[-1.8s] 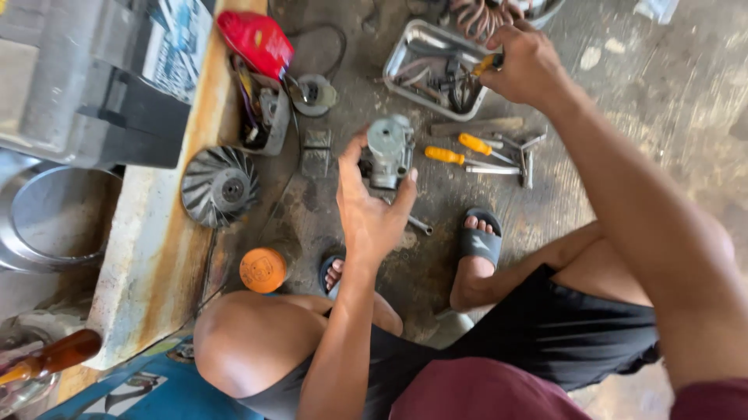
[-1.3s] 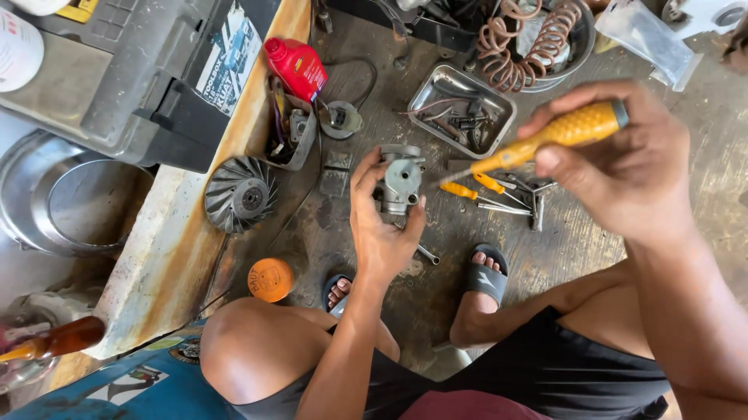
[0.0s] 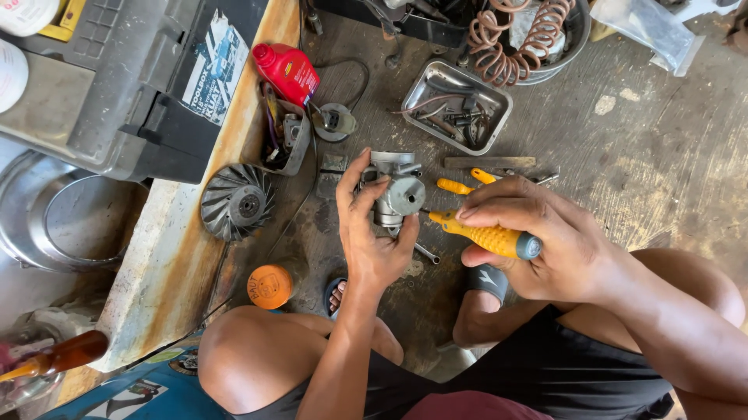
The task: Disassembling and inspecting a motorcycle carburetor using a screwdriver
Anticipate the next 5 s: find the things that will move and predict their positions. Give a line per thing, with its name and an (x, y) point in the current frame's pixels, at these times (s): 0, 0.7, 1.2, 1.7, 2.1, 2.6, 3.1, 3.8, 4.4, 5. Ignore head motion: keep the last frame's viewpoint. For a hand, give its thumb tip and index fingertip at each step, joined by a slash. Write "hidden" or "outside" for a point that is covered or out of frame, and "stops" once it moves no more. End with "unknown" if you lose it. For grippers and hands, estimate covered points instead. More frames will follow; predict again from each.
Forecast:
gray metal carburetor: (396, 190) (400, 190) (399, 189) (397, 189) (400, 190) (404, 191) (405, 192) (408, 195) stops
yellow screwdriver with gray end cap: (484, 233) (479, 238) (479, 227) (472, 226) (471, 222) (473, 218) (465, 219) (464, 234) (465, 225) (462, 233)
left hand: (413, 213)/(385, 185) (414, 212)/(389, 183) (416, 211)/(387, 183) (416, 211)/(385, 181) (421, 213)/(386, 181) (423, 213)/(390, 181) (425, 215)/(394, 182) (430, 213)/(397, 186) (428, 219)/(400, 187) (434, 217)/(401, 186)
right hand: (464, 253)/(475, 214) (467, 248)/(467, 221) (480, 245)/(491, 209) (470, 244)/(484, 207) (476, 244)/(499, 191) (484, 235)/(476, 196) (469, 240)/(476, 206) (478, 255)/(473, 215) (470, 251)/(481, 214) (456, 279)/(464, 249)

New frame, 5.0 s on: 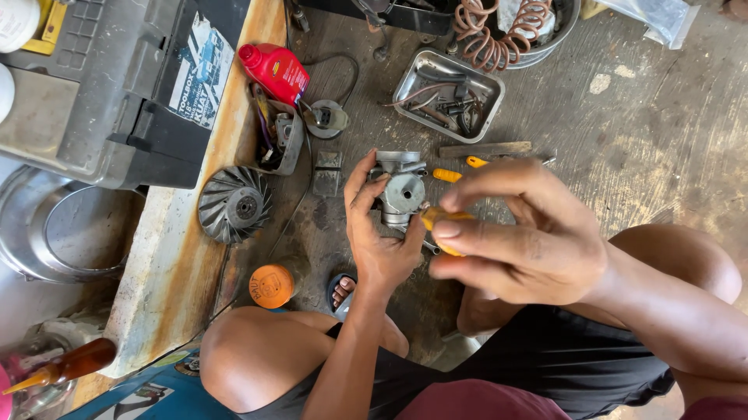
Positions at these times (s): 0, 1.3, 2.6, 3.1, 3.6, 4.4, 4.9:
gray metal carburetor: (400, 190) (397, 189) (392, 187) (395, 187) (394, 188) (388, 185) (382, 190)
yellow screwdriver with gray end cap: (444, 224) (461, 203) (463, 205) (460, 208) (459, 210) (482, 219) (534, 160)
left hand: (424, 210)/(386, 180) (420, 211)/(384, 181) (415, 208)/(377, 177) (415, 209)/(381, 177) (414, 212)/(379, 179) (410, 212)/(375, 174) (410, 215)/(362, 188)
right hand: (441, 271)/(446, 241) (477, 228)/(498, 190) (478, 230)/(501, 196) (469, 233)/(492, 203) (447, 226)/(470, 198) (473, 235)/(502, 219) (513, 165)/(538, 119)

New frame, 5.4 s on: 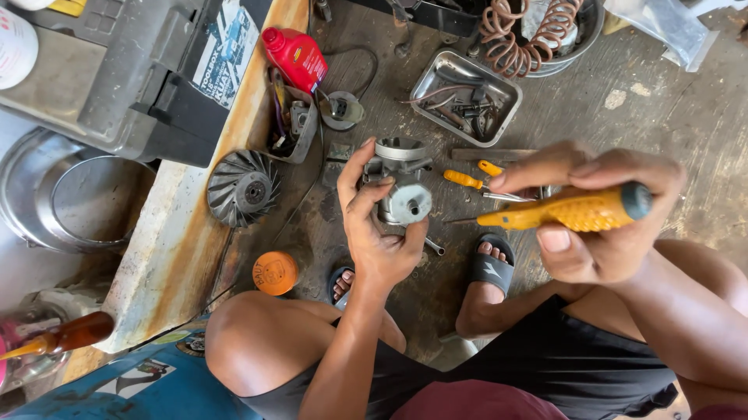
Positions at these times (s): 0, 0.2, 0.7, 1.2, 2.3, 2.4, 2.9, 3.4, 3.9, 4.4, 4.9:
yellow screwdriver with gray end cap: (561, 212) (560, 222) (531, 240) (525, 242) (551, 244) (538, 248) (516, 235) (535, 214) (532, 210) (526, 205) (583, 189)
right hand: (541, 222)/(595, 181) (546, 254)/(611, 203) (514, 268)/(563, 223) (505, 267)/(542, 229) (530, 273)/(598, 227) (515, 274)/(558, 233) (492, 262)/(539, 216) (493, 217)/(583, 189) (488, 214)/(577, 185) (493, 223)/(563, 175) (553, 188)/(636, 157)

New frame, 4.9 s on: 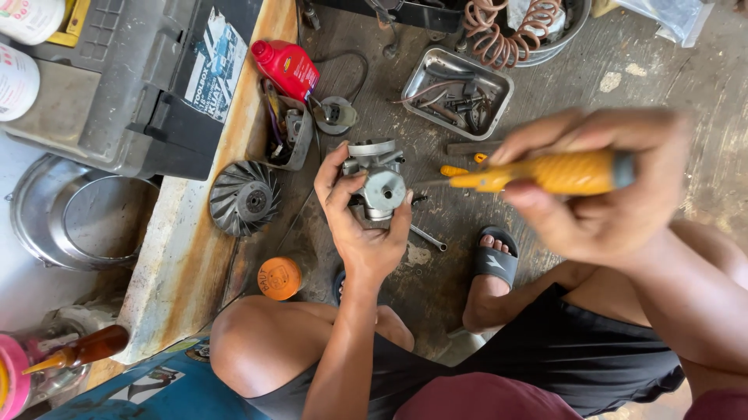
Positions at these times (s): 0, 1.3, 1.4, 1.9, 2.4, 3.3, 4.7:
gray metal carburetor: (378, 182) (379, 173) (378, 177) (377, 181) (365, 178) (405, 204) (381, 187)
yellow screwdriver with gray end cap: (543, 175) (571, 208) (551, 189) (505, 215) (546, 151) (453, 220) (500, 157)
left hand: (407, 198)/(362, 179) (406, 194)/(364, 162) (406, 197)/(362, 169) (402, 203)/(362, 179) (401, 197)/(342, 162) (376, 179)/(400, 175) (345, 179)/(384, 165)
right hand: (516, 176)/(589, 139) (540, 215)/(631, 187) (531, 186)/(602, 144) (482, 236)/(523, 190) (518, 155)/(584, 107) (433, 215)/(405, 185) (470, 150)/(466, 142)

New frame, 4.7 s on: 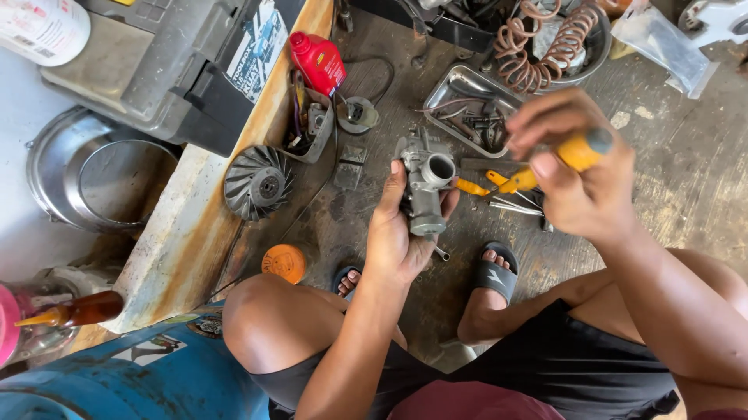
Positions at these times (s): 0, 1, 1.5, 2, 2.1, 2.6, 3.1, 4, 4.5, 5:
gray metal carburetor: (424, 181) (421, 187) (421, 187) (429, 190) (430, 190) (431, 190) (432, 190) (432, 190) (375, 172) (379, 162)
yellow screwdriver with gray end cap: (559, 161) (503, 223) (490, 231) (519, 200) (528, 188) (518, 204) (510, 214) (512, 207) (501, 196) (437, 210)
left hand: (392, 168)/(429, 161) (393, 173)/(422, 167) (396, 176)/(412, 173) (402, 175)/(418, 174) (403, 175)/(415, 174) (402, 175)/(417, 177) (402, 176)/(412, 177) (405, 177)/(418, 176) (380, 177)/(343, 165) (409, 180)/(345, 161)
right hand: (531, 150)/(525, 144) (477, 235)/(503, 201) (470, 240)/(475, 213) (503, 220)/(507, 188) (509, 214)/(514, 177) (496, 222)/(503, 191) (492, 226)/(496, 198) (487, 222)/(523, 179) (496, 209)/(501, 155) (447, 233)/(448, 208)

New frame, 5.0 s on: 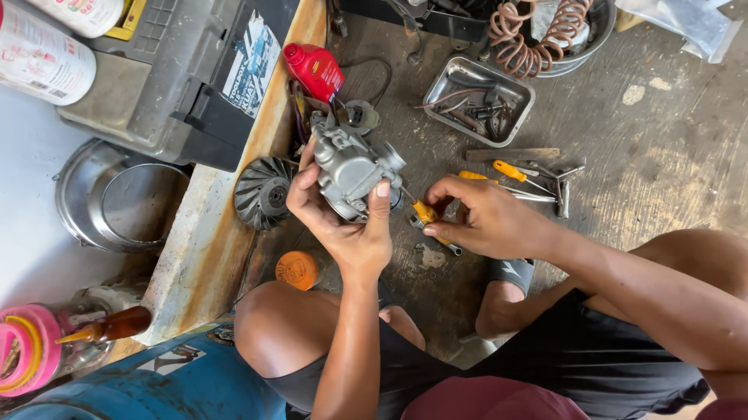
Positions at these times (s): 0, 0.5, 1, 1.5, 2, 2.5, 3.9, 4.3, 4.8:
gray metal carburetor: (354, 170) (381, 178) (368, 172) (370, 175) (373, 173) (379, 179) (384, 182) stops
yellow screwdriver with gray end cap: (424, 211) (430, 215) (429, 212) (428, 207) (429, 203) (437, 203) stops
left hand: (386, 185)/(320, 172) (413, 194)/(347, 180) (394, 190)/(330, 170) (399, 191)/(335, 172) (403, 189)/(339, 172) (409, 194)/(345, 177) (414, 199)/(351, 184) stops
right hand: (435, 234)/(434, 209) (426, 242)/(440, 215) (424, 240)/(429, 216) (437, 219)/(432, 216) (437, 217)/(435, 214) (431, 219)/(448, 203) (429, 224)/(451, 205) (429, 225)/(442, 209) (435, 226)/(448, 216)

